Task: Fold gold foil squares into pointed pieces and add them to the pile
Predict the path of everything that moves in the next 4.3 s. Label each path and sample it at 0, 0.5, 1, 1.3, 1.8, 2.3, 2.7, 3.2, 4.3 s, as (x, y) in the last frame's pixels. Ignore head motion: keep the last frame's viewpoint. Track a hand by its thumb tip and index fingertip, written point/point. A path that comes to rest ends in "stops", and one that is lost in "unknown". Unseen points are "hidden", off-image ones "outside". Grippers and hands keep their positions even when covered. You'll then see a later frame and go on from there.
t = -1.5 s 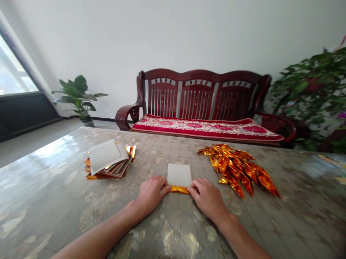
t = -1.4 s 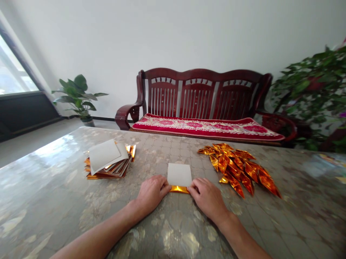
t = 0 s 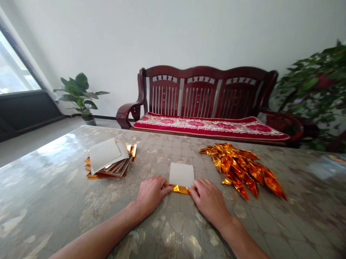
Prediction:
left hand: (171, 187)/(165, 190) (170, 187)/(165, 190) (173, 186)/(174, 186) (178, 198)/(182, 194) (172, 201)/(174, 199) (167, 200)/(169, 200) (173, 199)/(174, 200) (176, 200)/(178, 201) (171, 186)/(175, 186)
right hand: (193, 187)/(194, 192) (194, 187)/(195, 192) (193, 187)/(196, 190) (192, 187)/(193, 189) (187, 196)/(183, 198) (208, 190)/(202, 194) (194, 186)/(195, 186) (189, 183)/(190, 182) (193, 186)/(189, 189)

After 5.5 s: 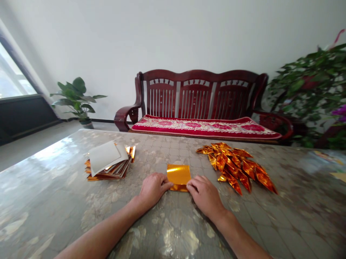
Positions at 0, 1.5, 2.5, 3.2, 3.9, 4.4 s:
left hand: (171, 183)/(165, 188) (170, 183)/(164, 187) (175, 190)/(181, 189) (171, 198)/(178, 189) (169, 195)/(172, 194) (170, 191)/(171, 191)
right hand: (189, 183)/(188, 189) (189, 184)/(187, 184) (189, 184)/(189, 185) (187, 194)/(181, 189) (193, 189)/(191, 191) (192, 187)/(191, 191)

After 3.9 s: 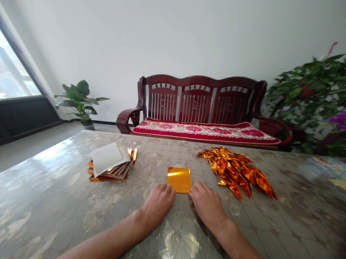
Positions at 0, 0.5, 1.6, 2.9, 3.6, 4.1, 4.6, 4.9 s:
gold foil paper square: (179, 180) (179, 178) (177, 171) (180, 181) stops
left hand: (170, 198)/(173, 197) (171, 194)/(172, 193) (170, 178)/(169, 182) (175, 188)/(174, 191) (171, 187)/(168, 191) (170, 185)/(169, 186) (171, 186)/(169, 184) (173, 185)/(172, 187)
right hand: (194, 192)/(192, 194) (193, 190)/(191, 194) (192, 184)/(190, 180) (188, 190)/(186, 191) (189, 187)/(188, 189) (189, 187)/(188, 189) (188, 187)/(187, 188) (188, 187)/(187, 186)

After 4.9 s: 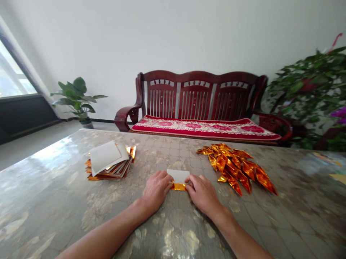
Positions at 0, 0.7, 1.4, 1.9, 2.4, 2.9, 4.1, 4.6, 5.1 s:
gold foil paper square: (178, 180) (178, 179) (178, 180) (183, 183) (180, 188) (184, 202) (176, 197) (176, 195) (176, 191)
left hand: (172, 183)/(172, 185) (172, 198)/(178, 193) (167, 198)/(174, 189) (168, 192)/(175, 184) (172, 190)/(173, 179) (178, 210)/(184, 185) (173, 191)/(174, 183) (173, 212)/(175, 197) (162, 199)/(170, 196)
right hand: (188, 185)/(187, 183) (184, 193)/(181, 192) (193, 192)/(186, 190) (189, 196)/(187, 201) (181, 208)/(177, 211) (197, 194)/(184, 193) (185, 190)/(180, 190) (186, 204)/(181, 191) (185, 194)/(183, 194)

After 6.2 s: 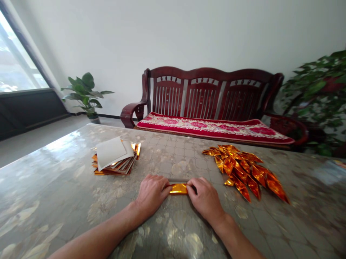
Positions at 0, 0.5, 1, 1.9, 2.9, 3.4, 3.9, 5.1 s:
left hand: (170, 187)/(167, 190) (170, 186)/(168, 187) (169, 185)/(168, 187) (168, 184)/(167, 181) (168, 184)/(168, 186) (172, 194)/(175, 194) (178, 209)/(181, 195) (187, 234)/(181, 196)

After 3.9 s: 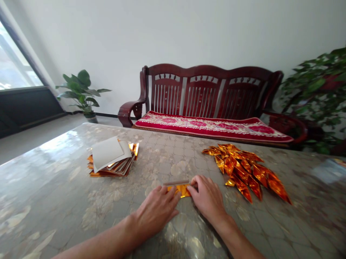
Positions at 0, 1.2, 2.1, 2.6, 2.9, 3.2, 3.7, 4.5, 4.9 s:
left hand: (178, 212)/(181, 197) (187, 237)/(181, 197) (188, 237)/(181, 195) (179, 228)/(170, 197) (177, 210)/(180, 206) (170, 195)/(179, 195) (170, 189)/(179, 192) (173, 193)/(177, 193) (171, 192)/(177, 193)
right hand: (191, 185)/(193, 186) (191, 185)/(192, 188) (184, 192)/(183, 194) (187, 189)/(187, 190) (189, 191)/(184, 191) (184, 195)/(181, 194) (186, 195)/(183, 197) (184, 196)/(183, 199) (183, 197)/(182, 202)

